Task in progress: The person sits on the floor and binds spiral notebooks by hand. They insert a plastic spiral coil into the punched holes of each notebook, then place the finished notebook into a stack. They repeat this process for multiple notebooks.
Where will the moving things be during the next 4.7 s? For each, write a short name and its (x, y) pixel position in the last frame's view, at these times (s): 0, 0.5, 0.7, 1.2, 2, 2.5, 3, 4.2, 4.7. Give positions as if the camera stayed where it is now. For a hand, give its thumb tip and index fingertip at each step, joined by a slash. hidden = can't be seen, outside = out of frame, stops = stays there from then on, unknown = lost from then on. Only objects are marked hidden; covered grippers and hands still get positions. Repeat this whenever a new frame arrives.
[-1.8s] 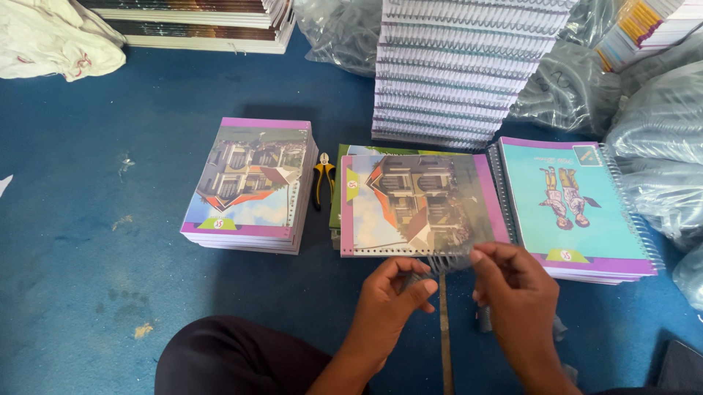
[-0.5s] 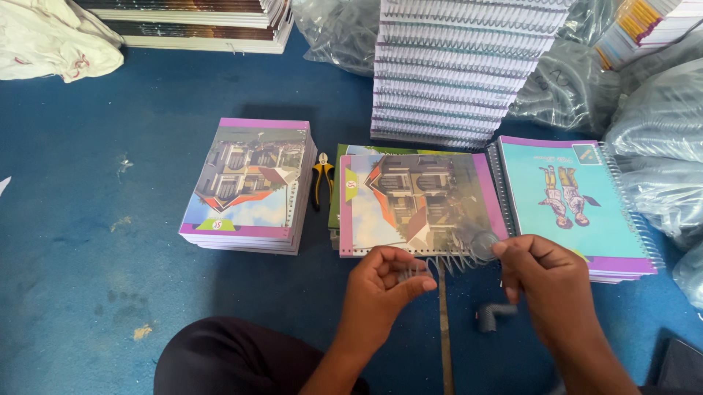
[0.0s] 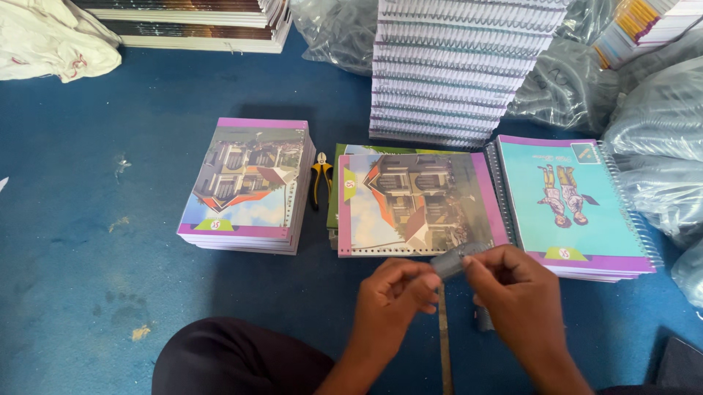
clear gray plastic spiral coil: (450, 262) (463, 256) (474, 246) (453, 235) (444, 241) (404, 236) (421, 278) (340, 267) (317, 276)
left hand: (430, 280)/(434, 276) (392, 258)/(402, 258) (348, 240)/(362, 242) (191, 248)/(201, 245) (153, 275)/(159, 267) (299, 248)/(306, 245) (371, 254)/(385, 278) (338, 250)/(351, 268) (321, 256)/(335, 277)
right hand: (468, 261)/(469, 268) (518, 236)/(512, 243) (545, 230)/(540, 238) (591, 225)/(588, 226) (638, 232)/(642, 232) (508, 232)/(502, 241) (433, 289)/(432, 295) (402, 301)/(412, 285) (362, 282)/(365, 279)

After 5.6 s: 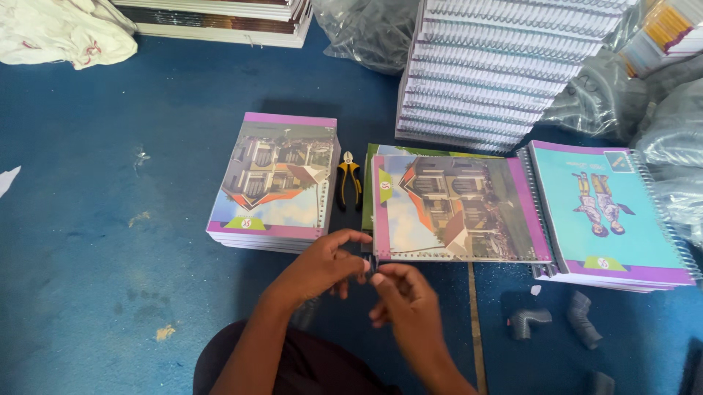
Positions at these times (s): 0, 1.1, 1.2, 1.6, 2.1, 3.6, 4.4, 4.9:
left hand: (366, 262)/(371, 246) (365, 259)/(365, 263) (367, 258)/(366, 263) (370, 258)/(369, 263) (371, 260)/(367, 267) (374, 252)/(372, 267) stops
right hand: (378, 276)/(376, 271) (425, 246)/(444, 215) (424, 246)/(443, 215) (424, 247)/(442, 216) (424, 246)/(441, 216) (381, 269)/(372, 275) stops

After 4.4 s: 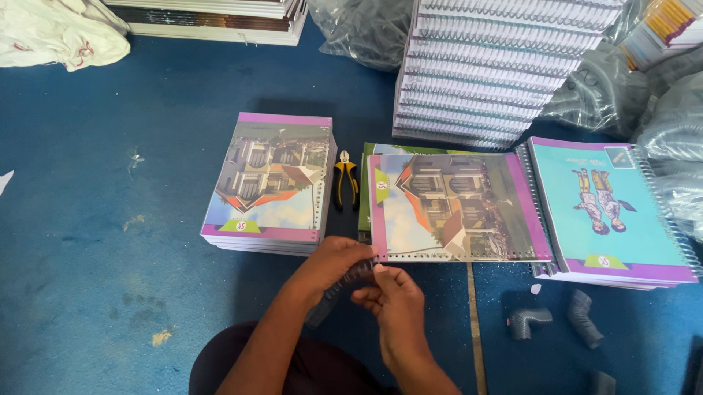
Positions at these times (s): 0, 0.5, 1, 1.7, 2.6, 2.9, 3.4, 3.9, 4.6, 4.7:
clear gray plastic spiral coil: (342, 285) (341, 286) (340, 287) (338, 278) (337, 271) (339, 271) (343, 268) (342, 268) (346, 271) (348, 271)
left hand: (371, 248)/(373, 264) (371, 246)/(374, 263) (373, 247)/(374, 262) (363, 257)/(362, 246) (349, 254)/(355, 245) (366, 275)/(364, 248) (369, 268)/(365, 249) (368, 272)/(365, 251) (371, 256)/(366, 256) (371, 254)/(365, 255)
right hand: (379, 267)/(370, 274) (377, 268)/(367, 271) (379, 266)/(372, 273) (381, 258)/(370, 267) (387, 263)/(370, 272) (385, 262)/(368, 275) (388, 261)/(368, 271) stops

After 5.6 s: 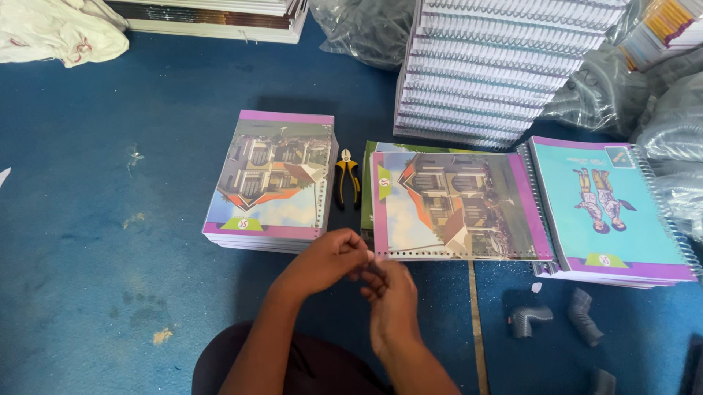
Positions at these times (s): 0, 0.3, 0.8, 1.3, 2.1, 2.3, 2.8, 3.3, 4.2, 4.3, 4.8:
left hand: (370, 255)/(367, 255) (367, 272)/(362, 249) (365, 273)/(360, 248) (366, 258)/(363, 256) (362, 249)/(363, 259) (367, 261)/(365, 256) (371, 268)/(363, 261) (365, 259)/(367, 258) (364, 273)/(359, 243) (362, 257)/(362, 246) (361, 264)/(358, 246)
right hand: (384, 258)/(373, 259) (382, 255)/(378, 264) (380, 256)/(377, 262) (391, 255)/(374, 259) (386, 262)/(372, 266) (391, 262)/(375, 266) (395, 257)/(380, 259) (396, 251)/(376, 257) (393, 242)/(387, 253) (384, 252)/(385, 247) (384, 247)/(380, 259)

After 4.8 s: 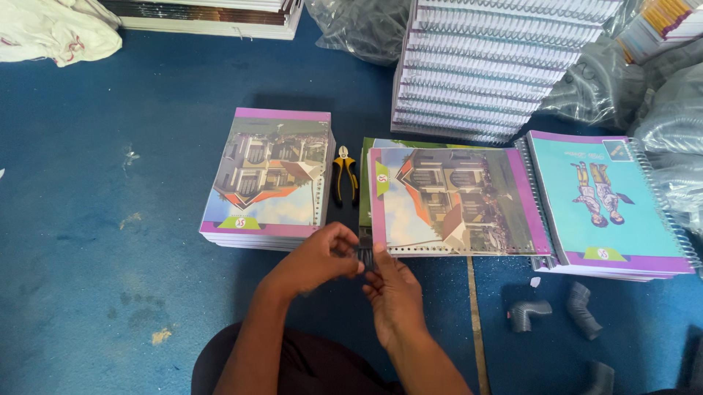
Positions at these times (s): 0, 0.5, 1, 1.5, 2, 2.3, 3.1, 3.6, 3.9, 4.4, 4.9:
left hand: (358, 265)/(355, 247) (364, 278)/(362, 251) (366, 254)/(366, 260) (361, 262)/(361, 255) (367, 265)/(360, 252) (367, 252)/(363, 264) (361, 268)/(355, 244) (364, 256)/(361, 265) (366, 273)/(360, 251) (363, 263)/(367, 250) (369, 266)/(362, 259)
right hand: (381, 247)/(377, 259) (383, 248)/(381, 261) (399, 250)/(379, 258) (395, 245)/(375, 260) (399, 239)/(376, 261) (385, 258)/(384, 243) (382, 249)/(383, 256) (405, 248)/(382, 254) (406, 244)/(383, 265) (406, 239)/(382, 262) (396, 245)/(391, 251)

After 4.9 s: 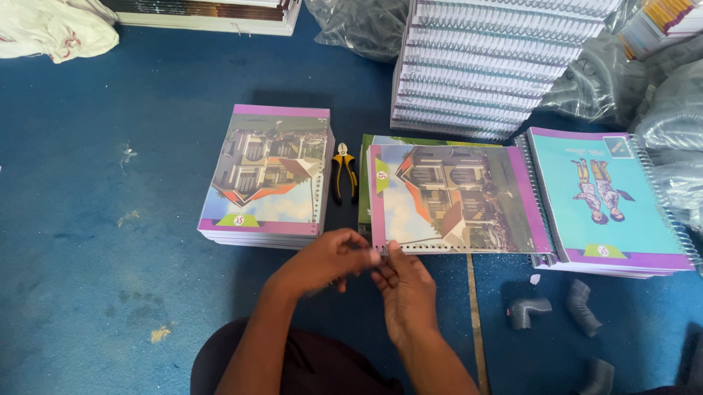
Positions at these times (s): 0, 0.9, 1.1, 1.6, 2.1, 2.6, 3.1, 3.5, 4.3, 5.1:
left hand: (368, 264)/(361, 257) (371, 256)/(368, 259) (373, 268)/(366, 244) (374, 261)/(366, 266) (371, 267)/(364, 253) (370, 243)/(361, 273) (369, 262)/(364, 259) (372, 271)/(367, 251) (374, 255)/(362, 269) (362, 272)/(364, 247)
right hand: (396, 243)/(390, 248) (385, 257)/(389, 247) (390, 246)/(388, 253) (409, 249)/(384, 253) (408, 242)/(390, 254) (402, 247)/(390, 243) (392, 242)/(385, 244) (390, 240)/(386, 251) (387, 250)/(386, 248) (408, 242)/(389, 253)

